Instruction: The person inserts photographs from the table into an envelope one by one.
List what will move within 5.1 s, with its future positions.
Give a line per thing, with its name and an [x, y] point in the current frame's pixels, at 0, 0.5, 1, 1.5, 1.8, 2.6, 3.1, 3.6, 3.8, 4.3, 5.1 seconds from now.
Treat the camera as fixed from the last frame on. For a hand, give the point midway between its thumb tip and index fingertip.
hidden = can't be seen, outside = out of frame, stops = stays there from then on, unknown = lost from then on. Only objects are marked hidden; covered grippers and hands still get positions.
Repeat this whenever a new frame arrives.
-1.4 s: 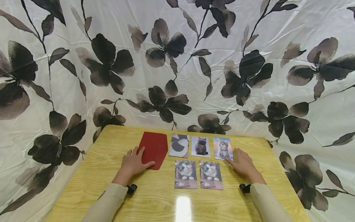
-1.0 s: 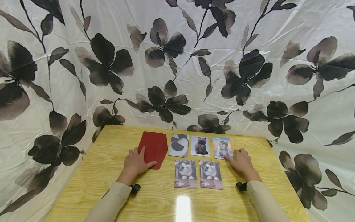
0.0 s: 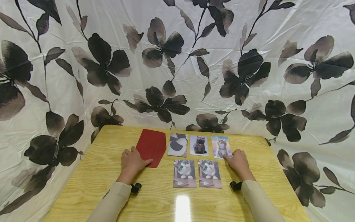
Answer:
red envelope: [151, 147] [153, 145] [156, 143] [159, 142] stops
pastel kitten photo: [222, 147] [221, 148] [219, 147] [205, 139] [192, 139] [177, 140] [174, 140] [172, 139] [171, 139] [169, 139] [166, 139]
left hand: [138, 155] [139, 153] [144, 151] [146, 150] [148, 151] stops
right hand: [222, 155] [223, 154] [223, 152] [208, 147] [196, 148] [181, 147] [175, 147] [172, 146] [170, 146] [166, 145] [161, 145]

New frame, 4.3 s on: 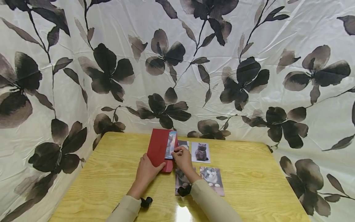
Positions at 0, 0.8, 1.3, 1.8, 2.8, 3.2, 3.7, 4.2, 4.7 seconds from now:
right hand: [168, 151] [163, 151] [164, 149] [182, 149] [204, 156] [202, 157] [202, 157] [202, 158] [205, 155]

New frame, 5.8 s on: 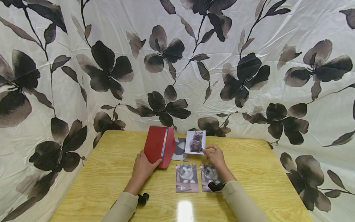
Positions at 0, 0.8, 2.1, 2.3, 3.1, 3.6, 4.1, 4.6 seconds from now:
dark gray cat photo: [195, 142] [178, 143] [168, 144] [168, 143] [166, 143] stops
right hand: [199, 149] [182, 149] [169, 149] [167, 149] [162, 149] [159, 150] [161, 149] [173, 145]

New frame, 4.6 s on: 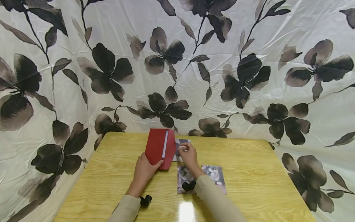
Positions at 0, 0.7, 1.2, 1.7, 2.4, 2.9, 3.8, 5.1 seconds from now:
black and white shapes photo: [180, 149] [180, 149] [180, 149] [180, 149] [184, 150] [183, 150] [189, 143] [178, 146]
right hand: [174, 147] [183, 152] [183, 155] [182, 157] [181, 157] [182, 156] [190, 148] [180, 150]

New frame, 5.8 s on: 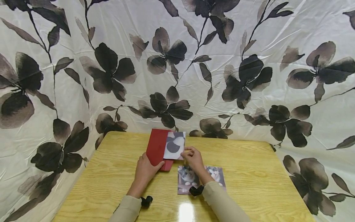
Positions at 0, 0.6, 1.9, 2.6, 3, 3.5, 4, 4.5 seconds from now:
right hand: [177, 151] [173, 150] [166, 149] [164, 149] [163, 150] [163, 150] [166, 149] [178, 148]

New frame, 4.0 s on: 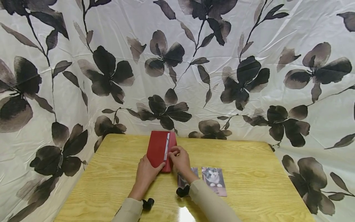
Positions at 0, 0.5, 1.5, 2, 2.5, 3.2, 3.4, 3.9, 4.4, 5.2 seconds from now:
gray and white cat photo: [214, 181] [214, 181] [214, 181] [214, 181] [214, 181] [214, 181] [213, 180] [212, 181] [212, 181] [212, 166]
right hand: [165, 150] [178, 149] [202, 160] [211, 171] [214, 180] [215, 187] [215, 187] [214, 185] [217, 183] [215, 169]

